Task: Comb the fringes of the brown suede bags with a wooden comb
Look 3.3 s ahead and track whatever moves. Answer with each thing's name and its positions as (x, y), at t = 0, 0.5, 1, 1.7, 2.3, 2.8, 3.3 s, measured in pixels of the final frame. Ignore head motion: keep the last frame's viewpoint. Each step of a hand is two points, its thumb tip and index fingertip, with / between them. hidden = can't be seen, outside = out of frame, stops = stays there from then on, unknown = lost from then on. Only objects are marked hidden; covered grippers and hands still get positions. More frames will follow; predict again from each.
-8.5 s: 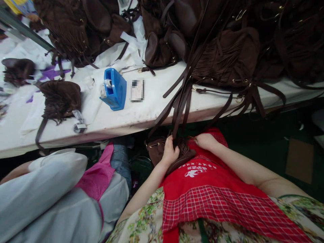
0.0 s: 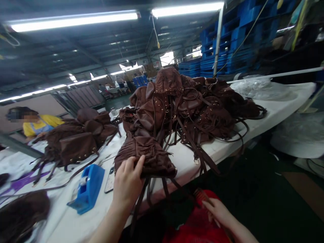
fringed brown suede bag: (143, 159) (141, 203) (132, 212) (134, 211) outside outside outside
wooden comb: (204, 200) (183, 208) (155, 185) (157, 188) outside outside (181, 212)
left hand: (136, 173)/(143, 157) (141, 242)/(143, 215) (139, 217)/(143, 213) (131, 198)/(124, 188) outside outside outside
right hand: (202, 202)/(204, 209) (172, 200)/(174, 200) (153, 189)/(152, 186) (150, 189)/(152, 188) outside outside (183, 218)/(185, 222)

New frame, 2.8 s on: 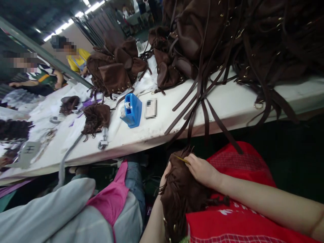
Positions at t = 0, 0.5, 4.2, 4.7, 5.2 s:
fringed brown suede bag: (181, 194) (185, 188) hidden hidden (176, 187)
wooden comb: (183, 161) (213, 147) (207, 184) (211, 166) (205, 152)
left hand: (172, 161)/(182, 159) (179, 171)/(179, 167) unknown
right hand: (187, 164)/(184, 164) (214, 151)/(215, 153) (215, 182)/(214, 187) (216, 171)/(210, 171) (206, 161)/(202, 155)

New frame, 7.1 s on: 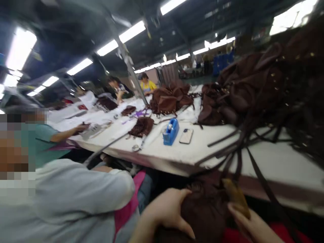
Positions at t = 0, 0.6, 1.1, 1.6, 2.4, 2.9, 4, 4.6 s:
fringed brown suede bag: hidden outside (215, 241) (213, 237) (213, 236) outside outside outside
wooden comb: (236, 198) (231, 238) (249, 226) (234, 221) (231, 200) (232, 205) (235, 219) (236, 224)
right hand: (226, 203)/(217, 197) outside/(235, 235) (268, 242)/(253, 229) (251, 232)/(238, 221) (253, 217)/(235, 200) (244, 217)/(237, 209) (251, 231)/(243, 220) (244, 231)/(248, 239)

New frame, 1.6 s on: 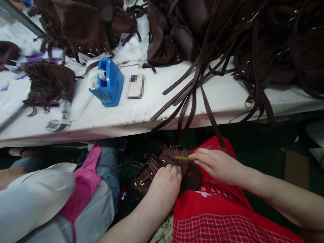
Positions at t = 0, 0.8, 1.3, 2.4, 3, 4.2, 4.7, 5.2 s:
fringed brown suede bag: (172, 174) (172, 174) (184, 177) (182, 173) stops
wooden comb: (187, 158) (185, 139) (186, 143) (188, 150) (188, 153) (186, 156) (192, 153) (196, 150)
left hand: (176, 180)/(180, 169) (179, 183)/(179, 176) (187, 154)/(186, 153) (188, 162)/(186, 169) (192, 168)/(188, 172) (194, 173)/(199, 169) stops
right hand: (199, 160)/(190, 156) (199, 145)/(188, 138) (194, 148)/(189, 144) (197, 153)/(193, 148) (193, 155)/(195, 158) (191, 159)/(191, 161) (193, 154)/(193, 153) (197, 149)/(196, 151)

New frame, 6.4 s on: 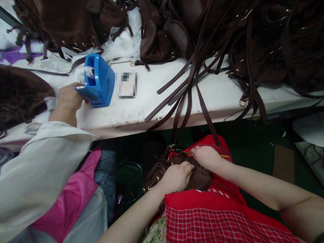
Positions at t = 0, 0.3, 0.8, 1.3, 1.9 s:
left hand: (190, 173)/(194, 169) (190, 174)/(194, 169) (190, 173)/(193, 169) (189, 171)/(184, 159) (187, 170)/(185, 162)
right hand: (194, 153)/(194, 154) (193, 149)/(195, 150) (185, 153)/(186, 153) (196, 155)/(196, 158) (191, 150)/(192, 155)

